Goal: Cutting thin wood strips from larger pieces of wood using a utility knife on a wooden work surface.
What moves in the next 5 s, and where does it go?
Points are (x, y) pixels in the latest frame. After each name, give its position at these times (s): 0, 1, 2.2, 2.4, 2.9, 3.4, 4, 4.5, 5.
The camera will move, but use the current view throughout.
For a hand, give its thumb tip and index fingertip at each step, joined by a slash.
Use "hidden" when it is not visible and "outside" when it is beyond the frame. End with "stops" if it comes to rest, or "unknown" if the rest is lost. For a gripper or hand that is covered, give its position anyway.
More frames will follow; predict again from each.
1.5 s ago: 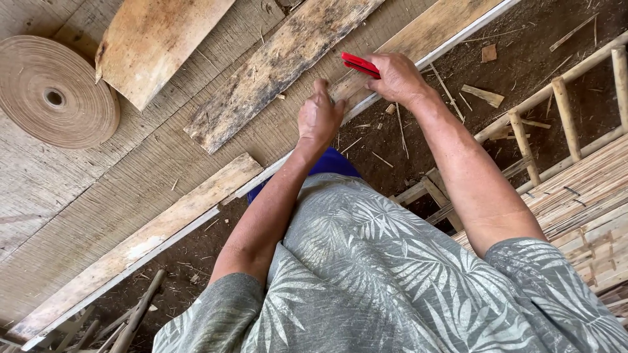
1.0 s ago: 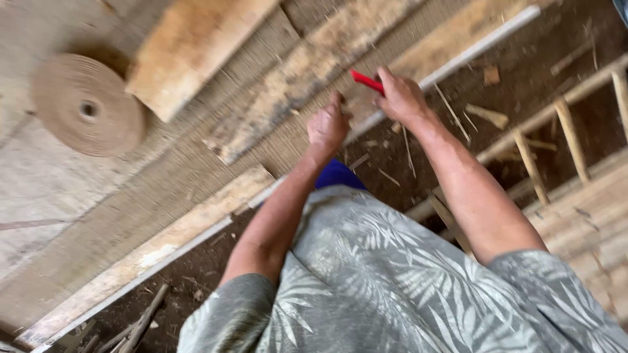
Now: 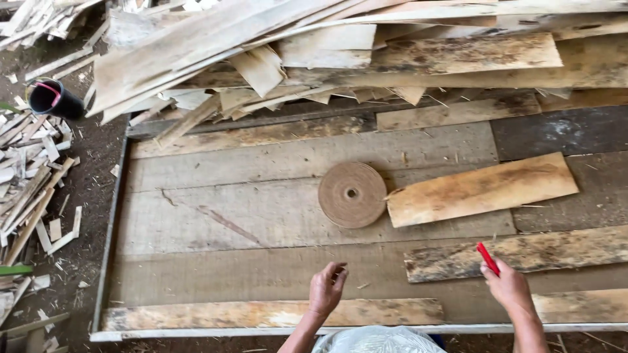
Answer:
red utility knife: (489, 260) (436, 243) (441, 247) (438, 246) (441, 248) (444, 249) (439, 245) (405, 252) (399, 235)
stack of large veneer sheets: (383, 47) (383, 47) (383, 47) (383, 47) (383, 47) (383, 47) (383, 47) (367, 68) (365, 52)
left hand: (346, 272)/(346, 265) (278, 109)/(279, 107) (261, 114)/(258, 112) (259, 115)/(257, 112) (248, 106)/(248, 106) (248, 107)/(254, 110) (266, 85)/(266, 88) (284, 61)/(290, 69) (284, 48)/(286, 49)
right hand: (485, 268)/(487, 265) (432, 253)/(433, 254) (436, 257)/(436, 259) (435, 255)/(435, 258) (436, 258)/(437, 261) (439, 258)/(440, 261) (434, 257)/(433, 257) (404, 262)/(413, 251) (369, 132)/(370, 126)

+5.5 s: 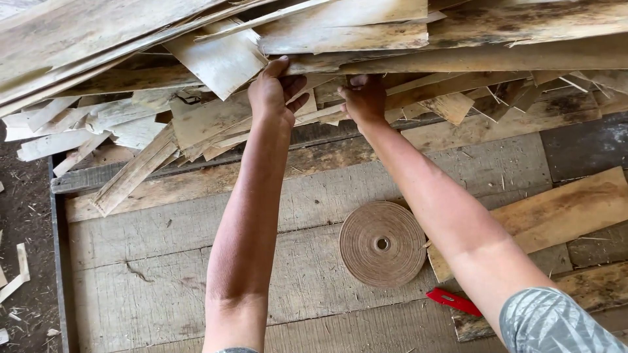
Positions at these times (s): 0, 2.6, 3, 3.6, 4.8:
red utility knife: (456, 302) (456, 302) (456, 302) (456, 302) (469, 294)
short tan veneer strip: hidden (551, 345) (548, 335) (559, 340) (438, 294)
right hand: (339, 88)/(348, 85) outside/(624, 351) (616, 347)/(618, 335) (624, 350)/(621, 339) (460, 289)/(455, 279)

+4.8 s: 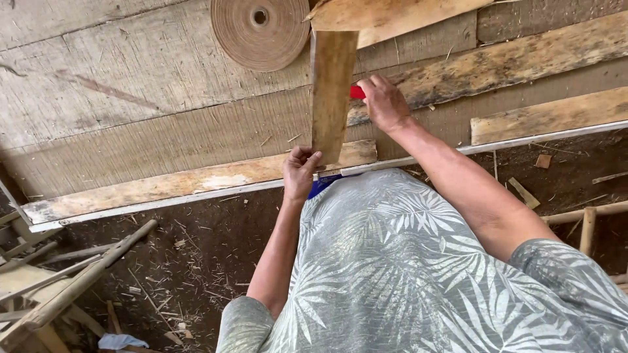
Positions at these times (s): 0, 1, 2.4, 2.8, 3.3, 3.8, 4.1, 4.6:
red utility knife: (360, 92) (439, 100) (525, 61) (520, 74) (477, 108) (470, 110) (471, 108) (507, 80)
short tan veneer strip: (332, 96) (334, 67) (432, 50) (444, 92) (434, 131) (431, 135) (431, 135) (446, 112)
long dark-mottled veneer strip: (535, 56) outside outside stops
left hand: (319, 153)/(316, 151) (342, 116)/(334, 115) (452, 100)/(443, 95) (374, 113)/(363, 106) (372, 158)/(351, 142) (378, 156)/(357, 141) (383, 152)/(355, 142) (377, 155)/(350, 143)
right hand: (366, 100)/(361, 88) (438, 98)/(435, 96) (488, 100)/(492, 86) (510, 102)/(514, 94) (486, 127)/(487, 121) (477, 126)/(477, 120) (474, 128)/(475, 124) (495, 109)/(497, 108)

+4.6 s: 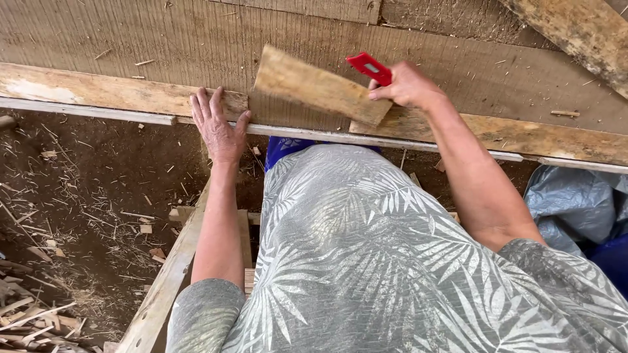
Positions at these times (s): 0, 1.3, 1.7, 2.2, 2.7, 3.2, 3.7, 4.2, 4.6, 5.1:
red utility knife: (372, 70) (434, 71) (432, 74) (419, 70) (364, 89) (343, 93) (373, 98) (398, 73) (430, 61) (465, 79)
short tan veneer strip: (323, 86) (374, 62) (371, 63) (353, 68) (322, 112) (311, 113) stops
left hand: (250, 112)/(218, 88) (227, 189)/(198, 150) (215, 190)/(191, 165) (251, 131)/(237, 102) (236, 115)/(223, 90) (255, 113)/(223, 90) (256, 112)/(220, 90) (256, 113)/(242, 97) (270, 122)/(283, 90) (299, 121)/(293, 90)
right hand: (370, 100)/(372, 99) (404, 99)/(412, 94) (407, 98)/(414, 90) (396, 100)/(403, 90) (362, 118)/(364, 109) (351, 111)/(352, 109) (374, 116)/(374, 110) (388, 91)/(392, 91) (411, 72)/(413, 65) (449, 81)/(450, 77)

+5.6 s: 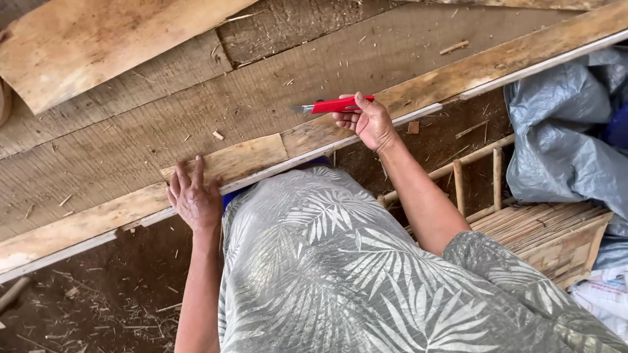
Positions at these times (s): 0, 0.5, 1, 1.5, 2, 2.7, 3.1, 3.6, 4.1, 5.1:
red utility knife: (338, 105) (331, 123) (449, 85) (457, 78) (487, 61) (517, 39) (329, 111) (266, 139) (264, 136) (247, 130)
short tan veneer strip: (226, 164) (227, 165) (233, 164) (238, 163) (243, 165) (232, 163) (227, 166) stops
left hand: (219, 179)/(199, 158) (221, 179)/(202, 159) (221, 180)/(204, 155) (242, 175)/(206, 158) (258, 171)/(214, 156) (248, 171)/(194, 168) (243, 171)/(185, 182) (245, 173)/(184, 187) (218, 183)/(162, 190) (237, 171)/(181, 182)
right hand: (353, 96)/(340, 97) (341, 138)/(343, 126) (449, 83)/(451, 79) (459, 74)/(467, 83) (501, 61)/(495, 60) (495, 53)/(497, 45) (335, 122)/(328, 109) (277, 144)/(268, 138) (274, 144)/(269, 138) (259, 144)/(259, 135)

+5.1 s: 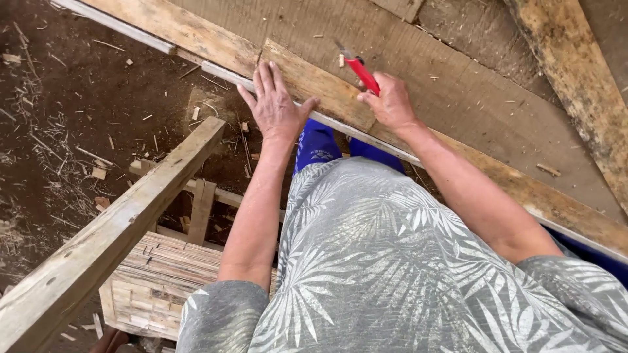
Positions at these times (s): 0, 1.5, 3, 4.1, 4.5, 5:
red utility knife: (362, 75) (337, 64) (553, 32) (550, 20) outside outside
long dark-mottled veneer strip: (579, 88) (579, 88) (604, 80) (609, 98) (610, 69) outside
left hand: (321, 97)/(270, 60) (317, 98)/(268, 61) (319, 103)/(271, 63) (316, 100)/(270, 63) (320, 100)/(271, 62) (309, 91)/(255, 45)
right hand: (357, 94)/(366, 88) (346, 78)/(339, 59) (531, 48)/(573, 5) (535, 33)/(552, 20) outside outside

